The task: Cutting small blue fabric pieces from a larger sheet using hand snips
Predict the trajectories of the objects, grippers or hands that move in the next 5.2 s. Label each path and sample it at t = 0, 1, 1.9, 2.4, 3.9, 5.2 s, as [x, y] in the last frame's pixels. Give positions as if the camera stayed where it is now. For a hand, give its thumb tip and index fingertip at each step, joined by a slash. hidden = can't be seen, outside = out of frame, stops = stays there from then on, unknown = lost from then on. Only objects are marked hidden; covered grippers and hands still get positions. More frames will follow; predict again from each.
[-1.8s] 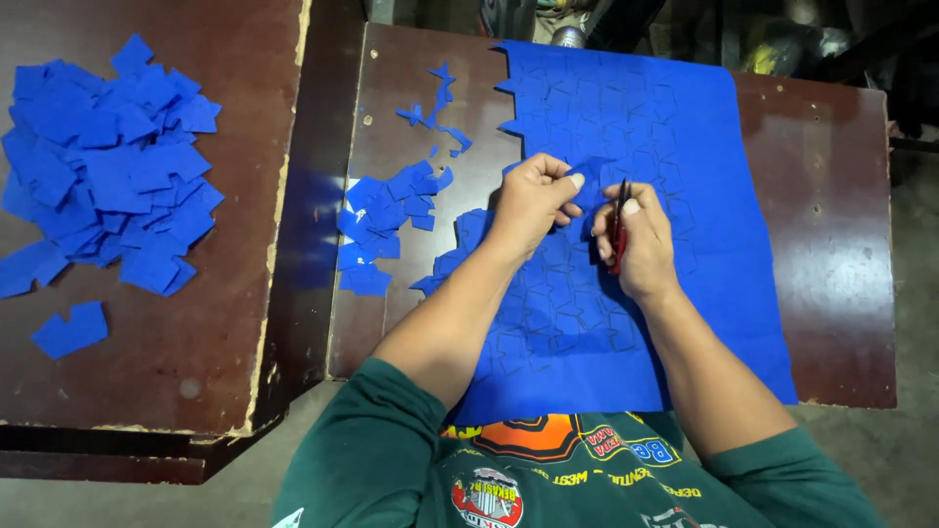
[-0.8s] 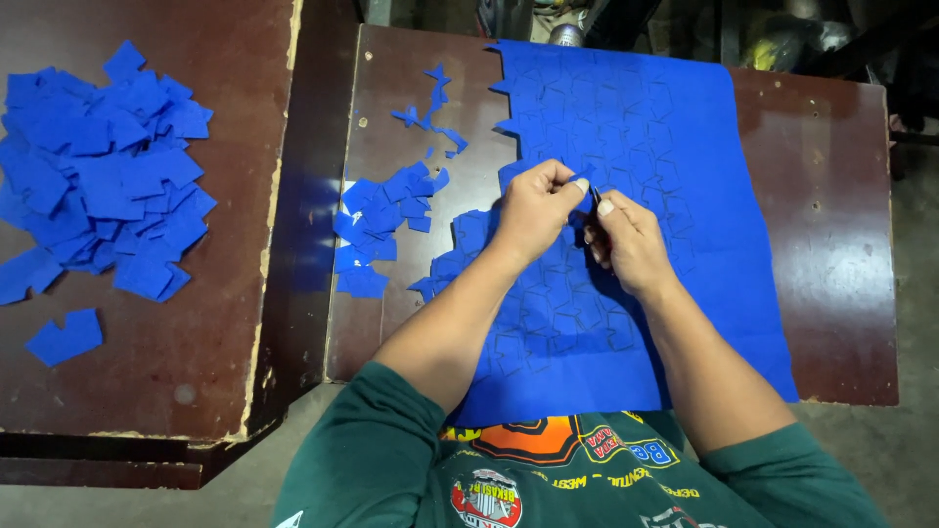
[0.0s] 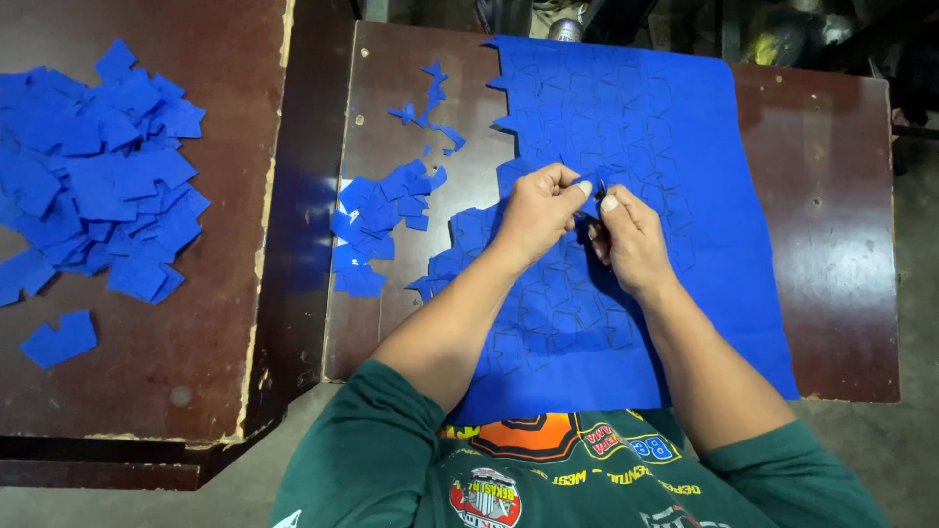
red-handled hand snips: [605, 220] [607, 217] [614, 214] [634, 215] [604, 221] [601, 227]
small blue fabric piece: [591, 194] [592, 201] [594, 207] [597, 204] [573, 181] [576, 189]
left hand: [582, 191]/[586, 191] [586, 197]/[590, 198] [585, 207]/[591, 204] [592, 216]/[591, 210] [575, 192]/[581, 193] [574, 195]/[576, 199]
right hand: [607, 201]/[595, 220] [611, 196]/[603, 220] [620, 193]/[604, 205] [610, 198]/[619, 197] [608, 200]/[585, 198] [602, 206]/[583, 214]

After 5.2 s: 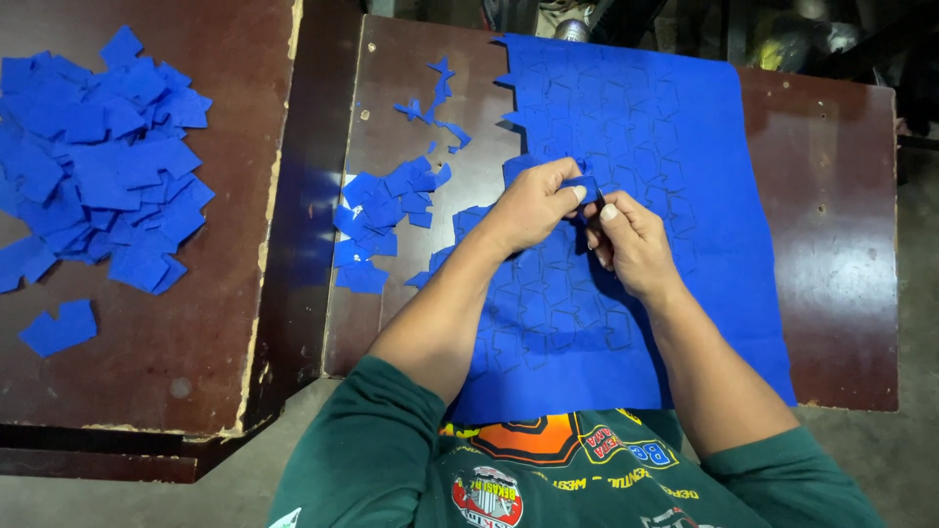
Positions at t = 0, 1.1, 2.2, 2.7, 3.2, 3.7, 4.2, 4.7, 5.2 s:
red-handled hand snips: [605, 227] [604, 226] [604, 225] [608, 221] [629, 219] [631, 215] [610, 230] [604, 227] [602, 227]
left hand: [579, 194]/[581, 199] [583, 199]/[586, 202] [585, 203]/[584, 205] [588, 208]/[585, 209] [584, 213]/[587, 201] [591, 212]/[593, 207] [577, 185]/[578, 189] stops
right hand: [606, 207]/[587, 215] [605, 206]/[587, 214] [606, 206]/[585, 212] [612, 200]/[592, 209] [629, 197]/[621, 184] [600, 210]/[619, 193] [618, 201]/[601, 189] [611, 198]/[585, 204] [608, 200]/[586, 206]

